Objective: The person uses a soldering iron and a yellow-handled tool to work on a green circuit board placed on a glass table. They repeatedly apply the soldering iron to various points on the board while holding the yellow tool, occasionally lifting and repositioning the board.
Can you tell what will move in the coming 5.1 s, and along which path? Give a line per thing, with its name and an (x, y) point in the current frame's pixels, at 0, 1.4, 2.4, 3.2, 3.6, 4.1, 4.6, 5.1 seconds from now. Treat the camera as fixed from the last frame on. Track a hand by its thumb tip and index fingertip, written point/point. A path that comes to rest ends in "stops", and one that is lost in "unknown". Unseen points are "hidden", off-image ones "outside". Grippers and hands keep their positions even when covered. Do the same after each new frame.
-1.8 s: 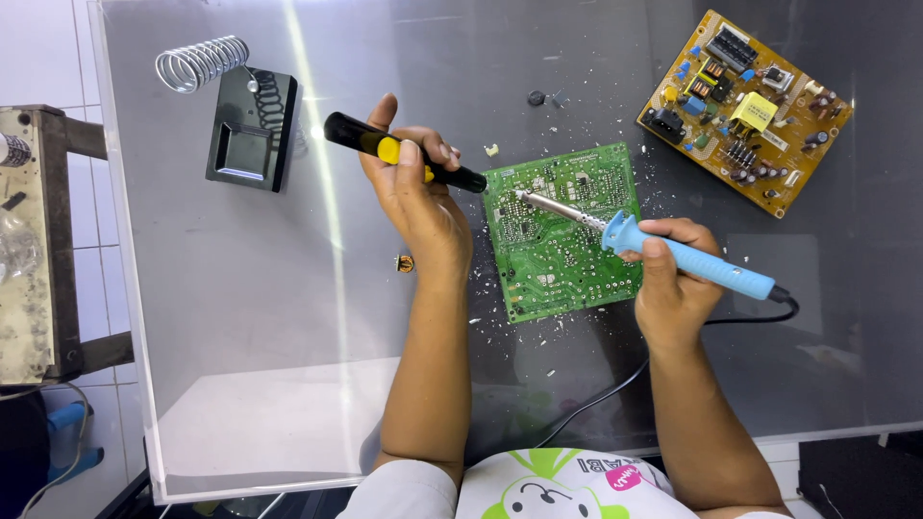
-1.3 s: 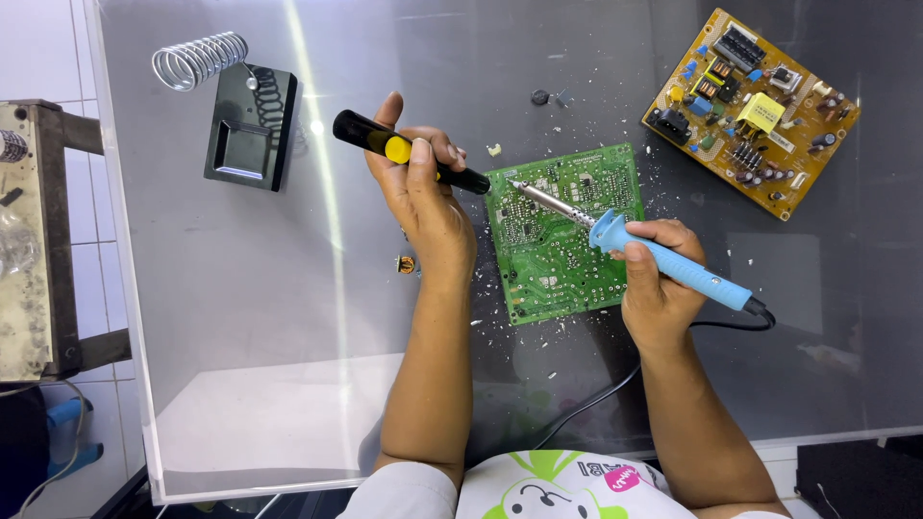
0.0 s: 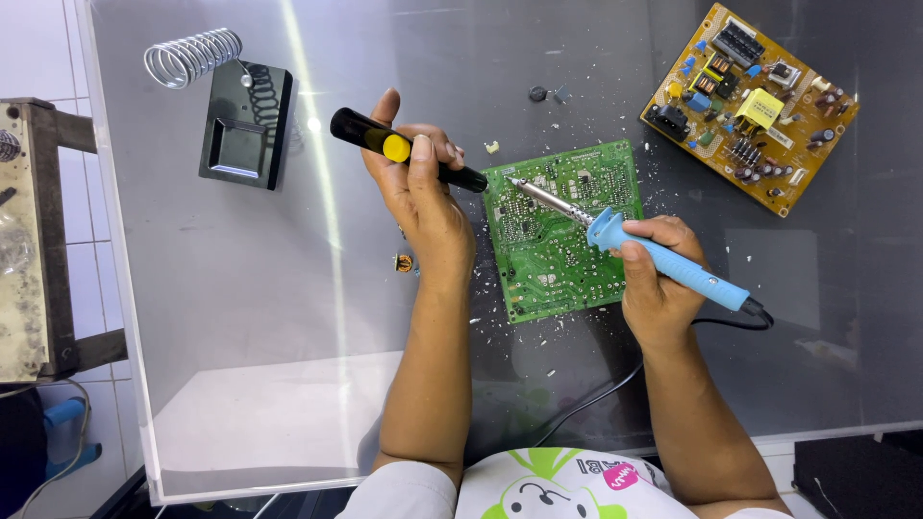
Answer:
blue-handled soldering iron: (630, 241) (601, 237) (638, 235) (705, 233) (809, 208) (708, 222) (677, 224) (664, 229)
black and yellow desoldering pump: (415, 153) (416, 151) (431, 154) (413, 171) (377, 180) (405, 161) (443, 154) (418, 155)
left hand: (421, 142)/(390, 101) (439, 143)/(390, 102) (457, 146)/(412, 106) (414, 172)/(445, 152) (341, 163)/(379, 142) (375, 152)/(399, 122) (470, 144)/(447, 111) (444, 143)/(414, 113)
right hand: (629, 243)/(630, 230) (586, 236)/(592, 222) (643, 229)/(642, 219) (738, 225)/(719, 221) (878, 198)/(821, 206) (753, 215)/(716, 216) (718, 206)/(679, 210) (700, 215)/(669, 214)

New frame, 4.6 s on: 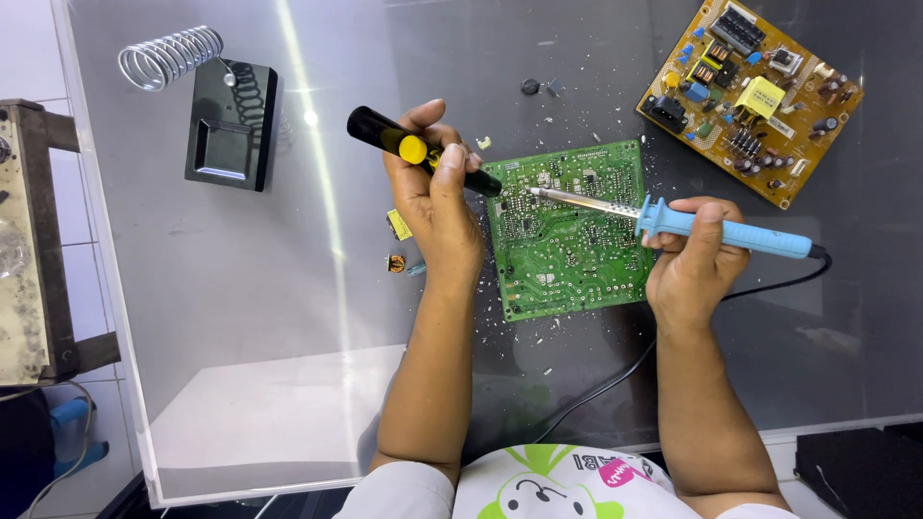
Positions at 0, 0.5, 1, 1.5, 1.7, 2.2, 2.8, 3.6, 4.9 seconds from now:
blue-handled soldering iron: (674, 221) (661, 225) (684, 221) (688, 206) (668, 204) (730, 248) (730, 269) (719, 285) (750, 323)
black and yellow desoldering pump: (430, 156) (403, 157) (404, 154) (412, 154) (394, 151) (473, 217) (476, 263) (507, 265) (511, 285)
left hand: (457, 145)/(433, 111) (430, 145)/(398, 113) (427, 146)/(404, 110) (440, 144)/(410, 106) (436, 148)/(377, 98) (508, 215)/(469, 164) (508, 256)/(484, 223) (536, 265)/(517, 227) (540, 285)/(513, 238)
right hand: (715, 202)/(676, 205) (697, 212)/(665, 210) (727, 215)/(696, 212) (742, 208)/(701, 203) (721, 204)/(682, 201) (800, 236)/(743, 242) (805, 265)/(743, 255) (776, 277)/(730, 272) (779, 308)/(762, 318)

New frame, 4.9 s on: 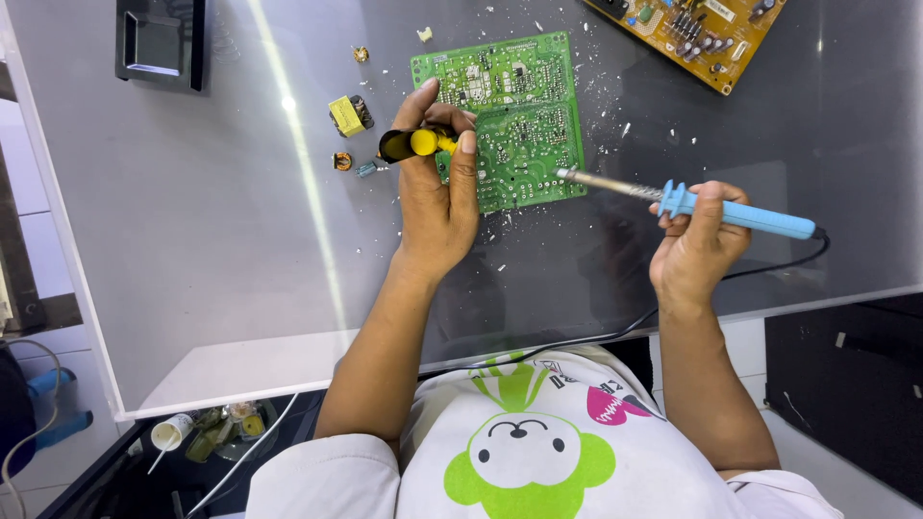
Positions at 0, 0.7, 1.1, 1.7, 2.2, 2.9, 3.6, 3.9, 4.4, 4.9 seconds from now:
blue-handled soldering iron: (687, 203) (661, 216) (656, 219) (658, 218) (658, 214) (656, 217) (656, 222) (671, 217) (683, 215) (674, 221)
black and yellow desoldering pump: (436, 143) (423, 199) (425, 203) (427, 202) (430, 204) (440, 208) (449, 205) (470, 204) (409, 174) (368, 166)
left hand: (464, 140)/(433, 91) (459, 200)/(423, 148) (460, 202)/(427, 151) (464, 201)/(431, 150) (466, 202)/(436, 150) (478, 210)/(443, 159) (485, 208)/(451, 156) (501, 212)/(481, 161) (339, 214)/(442, 176) (351, 155)/(368, 105)
right hand: (712, 184)/(698, 198) (682, 195)/(668, 204) (674, 197)/(664, 205) (676, 194)/(667, 204) (667, 192)/(665, 202) (657, 204)/(663, 208) (652, 212)/(662, 215) (684, 207)/(683, 207) (703, 203)/(694, 207) (687, 208)/(685, 210)

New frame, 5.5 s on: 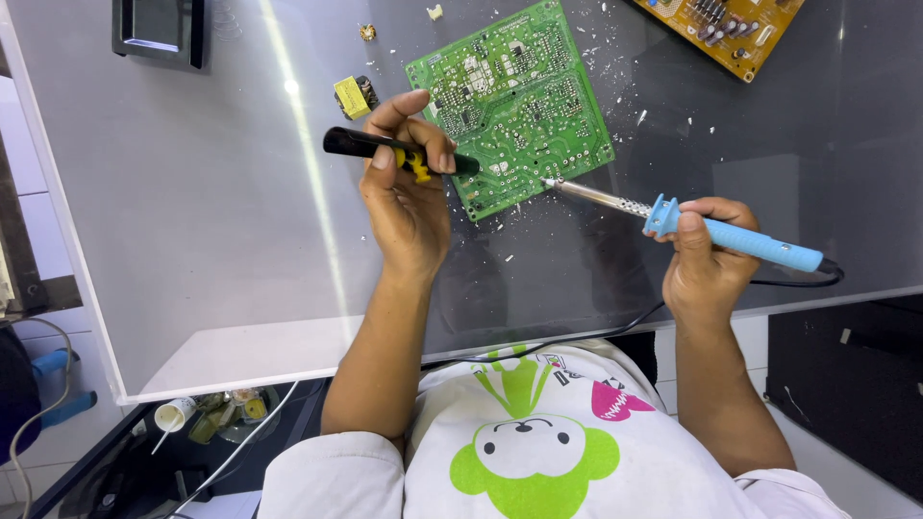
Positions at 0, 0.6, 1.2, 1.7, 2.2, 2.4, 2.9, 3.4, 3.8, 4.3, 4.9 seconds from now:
blue-handled soldering iron: (681, 222) (683, 228) (681, 227) (671, 228) (672, 234) (675, 237) (693, 222) (711, 214) (700, 200) (645, 193) (636, 186)
black and yellow desoldering pump: (404, 154) (412, 153) (412, 155) (418, 163) (436, 170) (454, 171) (481, 174) (402, 182) (351, 164) (379, 149) (410, 163)
left hand: (385, 147)/(421, 106) (398, 148)/(441, 112) (397, 152)/(443, 116) (456, 159)/(436, 110) (473, 174)/(452, 118) (486, 178)/(471, 124) (510, 173)/(502, 126) (319, 237)/(445, 197) (332, 155)/(345, 128) (370, 154)/(387, 111) (442, 154)/(426, 121)
right hand: (686, 214)/(692, 211) (692, 222)/(692, 217) (687, 220)/(690, 217) (651, 206)/(662, 210) (637, 214)/(655, 216) (642, 220)/(660, 220) (697, 209)/(700, 211) (733, 201)/(723, 204) (722, 186)/(710, 189) (678, 177)/(651, 177) (668, 172)/(647, 171)

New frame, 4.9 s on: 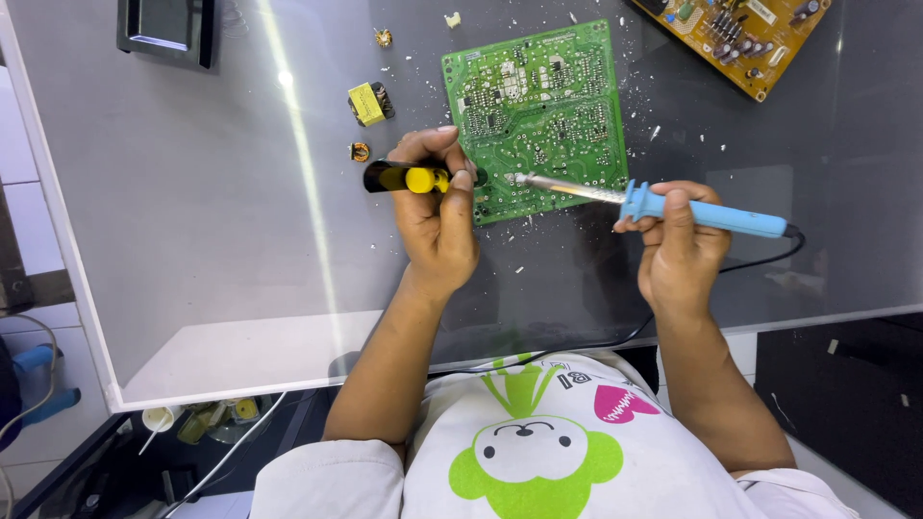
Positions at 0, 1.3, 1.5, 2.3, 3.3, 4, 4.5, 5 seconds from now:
blue-handled soldering iron: (648, 203) (664, 213) (659, 216) (662, 219) (659, 225) (672, 184) (671, 195) (695, 187)
black and yellow desoldering pump: (430, 179) (440, 179) (440, 182) (439, 182) (429, 186) (438, 184) (454, 185) (418, 192)
green circuit board: (535, 123) (535, 123) (535, 123) (535, 123) (535, 123) (535, 123) (542, 122) (558, 124)
left hand: (462, 170)/(448, 137) (473, 172)/(444, 119) (472, 173)/(443, 121) (472, 175)/(446, 123) (470, 179)/(412, 127) (476, 175)/(423, 124) (490, 177)/(446, 126) (355, 232)/(462, 203)
right hand: (680, 191)/(658, 188) (698, 205)/(674, 200) (687, 208)/(667, 202) (674, 206)/(665, 206) (651, 207)/(660, 211) (674, 162)/(674, 174) (679, 171)/(672, 180) (730, 167)/(707, 184)

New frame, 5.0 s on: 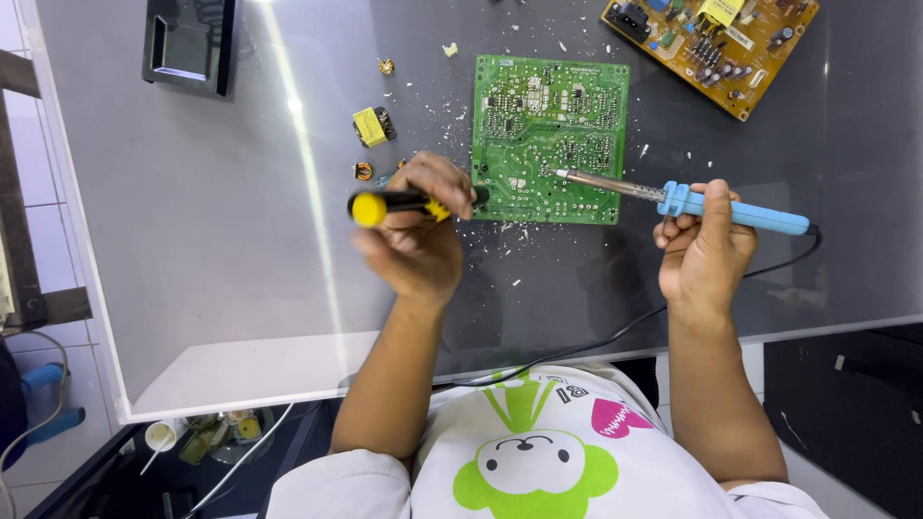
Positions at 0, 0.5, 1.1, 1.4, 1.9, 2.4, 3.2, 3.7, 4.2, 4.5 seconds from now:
blue-handled soldering iron: (684, 200) (675, 208) (704, 211) (715, 187) (654, 148) (624, 141) (658, 192) (652, 203) (676, 196) (654, 201)
black and yellow desoldering pump: (415, 203) (376, 176) (375, 167) (367, 177) (410, 184) (417, 206) (352, 223) (383, 229) (409, 240) (417, 241)
green circuit board: (549, 140) (549, 140) (549, 140) (549, 140) (549, 140) (526, 148) (510, 158) stops
left hand: (357, 240)/(457, 214) (358, 150)/(361, 108) (384, 160)/(370, 131) (372, 170)/(345, 141) (401, 161)/(391, 138) (415, 182)/(411, 156) (363, 214)/(327, 181) (405, 221)/(370, 188) (434, 231)/(397, 194) (444, 232)/(406, 196)
right hand: (716, 181)/(695, 198) (708, 188)/(687, 208) (738, 191)/(718, 208) (749, 180)/(728, 184) (691, 148)/(671, 140) (661, 137)/(640, 128) (699, 175)/(668, 177) (688, 186)/(665, 197) (720, 182)/(689, 192) (689, 182)/(668, 195)

